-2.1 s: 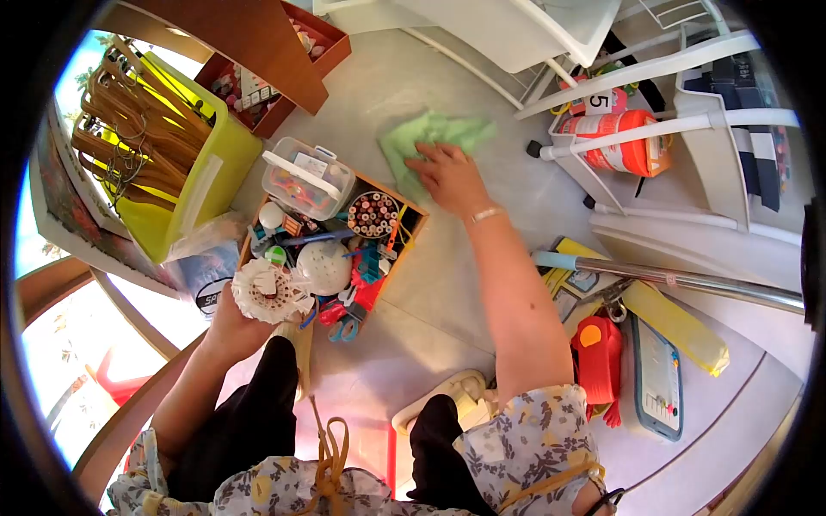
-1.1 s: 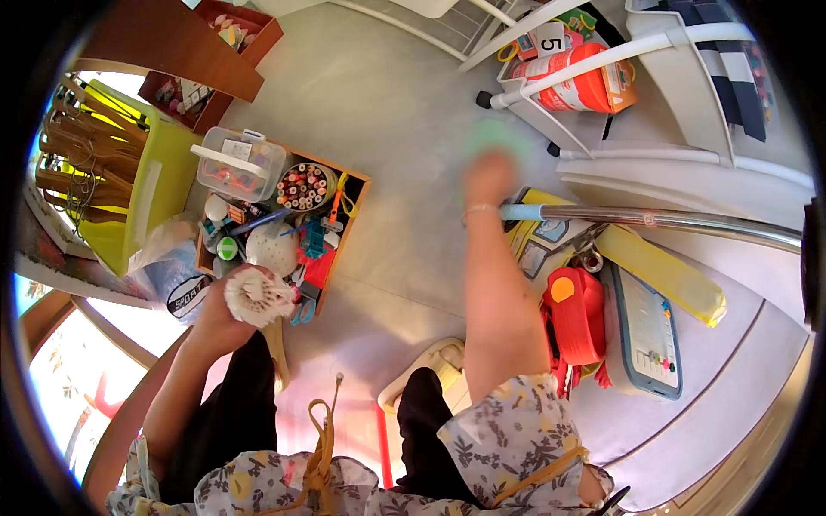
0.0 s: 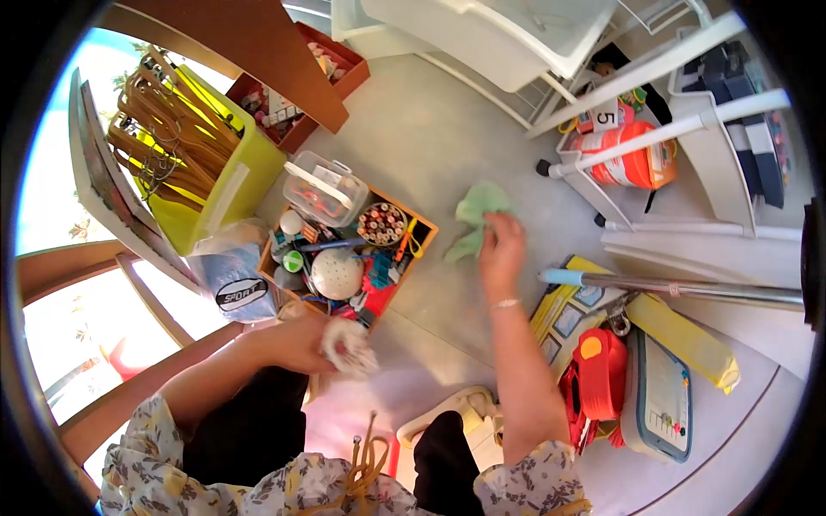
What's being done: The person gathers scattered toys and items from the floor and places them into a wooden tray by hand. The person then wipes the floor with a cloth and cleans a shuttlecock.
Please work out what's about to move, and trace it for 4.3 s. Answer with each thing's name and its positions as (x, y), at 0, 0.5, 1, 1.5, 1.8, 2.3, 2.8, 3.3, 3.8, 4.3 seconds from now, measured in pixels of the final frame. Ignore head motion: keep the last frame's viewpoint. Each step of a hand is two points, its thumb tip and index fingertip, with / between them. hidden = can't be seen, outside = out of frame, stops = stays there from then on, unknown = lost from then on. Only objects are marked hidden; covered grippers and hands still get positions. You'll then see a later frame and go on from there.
light green cloth: (479, 214) (460, 251) (438, 304) (447, 305) (449, 314) (443, 329) (404, 291) (330, 198) (342, 306) (284, 222)
white feather shuttlecock: (347, 347) (239, 269) (245, 264) (285, 238) (335, 198) (412, 211) (354, 218) (295, 247) (288, 257) (270, 246)
wooden tray filled with toys and stationery: (347, 253) (347, 253) (347, 253) (397, 240) (441, 227) (512, 227) stops
left hand: (346, 371)/(360, 351) (260, 283)/(262, 274) (268, 275)/(265, 268) (304, 255)/(303, 244) (348, 220)/(347, 208) (427, 240)/(423, 232) (371, 238)/(371, 233) (294, 262)/(287, 243) (283, 272)/(279, 246) (279, 264)/(283, 253)
right hand: (490, 232)/(488, 215) (465, 286)/(453, 261) (442, 327)/(434, 310) (441, 328)/(435, 313) (442, 328)/(437, 315) (441, 347)/(441, 331) (409, 305)/(407, 285) (346, 220)/(327, 205) (367, 327)/(347, 321) (297, 253)/(285, 239)

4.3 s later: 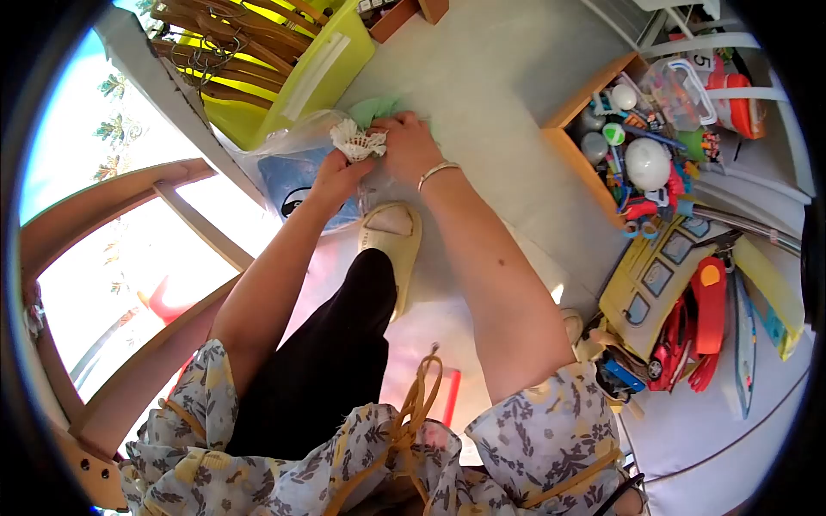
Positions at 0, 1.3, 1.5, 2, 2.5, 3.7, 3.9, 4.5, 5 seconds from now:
light green cloth: (376, 114) (520, 267) (519, 267) (520, 268) (518, 267) (432, 255) (441, 215) (496, 179) (453, 186)
white feather shuttlecock: (357, 141) (419, 185) (435, 196) (522, 175) (496, 135) (397, 200) stops
left hand: (371, 160)/(373, 149) (415, 205)/(408, 188) (424, 212)/(418, 196) (518, 198)/(511, 182) (516, 164)/(507, 154) (413, 217)/(412, 206) (414, 216)/(415, 203) (413, 219)/(410, 208) (409, 216)/(407, 209)
right hand: (392, 148)/(376, 134) (522, 279)/(525, 263) (520, 276)/(521, 263) (521, 276)/(524, 265) (516, 277)/(522, 266) (440, 267)/(433, 249) (454, 227)/(448, 199) (516, 184)/(514, 163) (459, 214)/(459, 202)

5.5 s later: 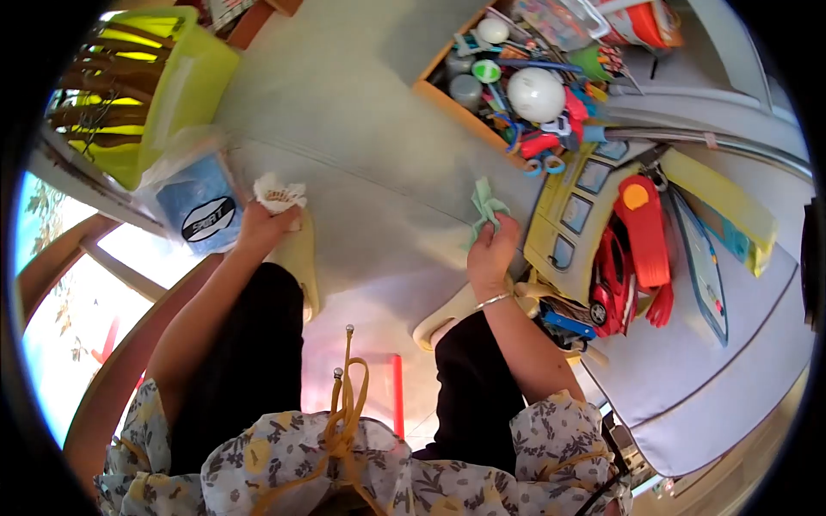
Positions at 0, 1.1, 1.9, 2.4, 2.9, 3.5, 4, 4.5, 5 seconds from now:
light green cloth: (487, 209) (348, 202) (334, 223) (313, 223) (387, 245) (400, 139) (428, 182) (536, 384) outside
white feather shuttlecock: (279, 195) (281, 197) (282, 195) (283, 194) (283, 193) (289, 192) (354, 211) (512, 270) hidden
left hand: (296, 211)/(293, 198) (296, 210)/(295, 201) (296, 210)/(293, 200) (298, 210)/(294, 203) (296, 206)/(294, 200) (298, 211)/(291, 196) (366, 236)/(365, 221) (573, 418)/(592, 309) unknown
right hand: (490, 226)/(495, 214) (372, 206)/(368, 196) (347, 245)/(339, 233) (331, 234)/(318, 224) (398, 268)/(392, 261) (387, 170)/(390, 150) (370, 248)/(357, 240) (555, 341)/(563, 231) unknown

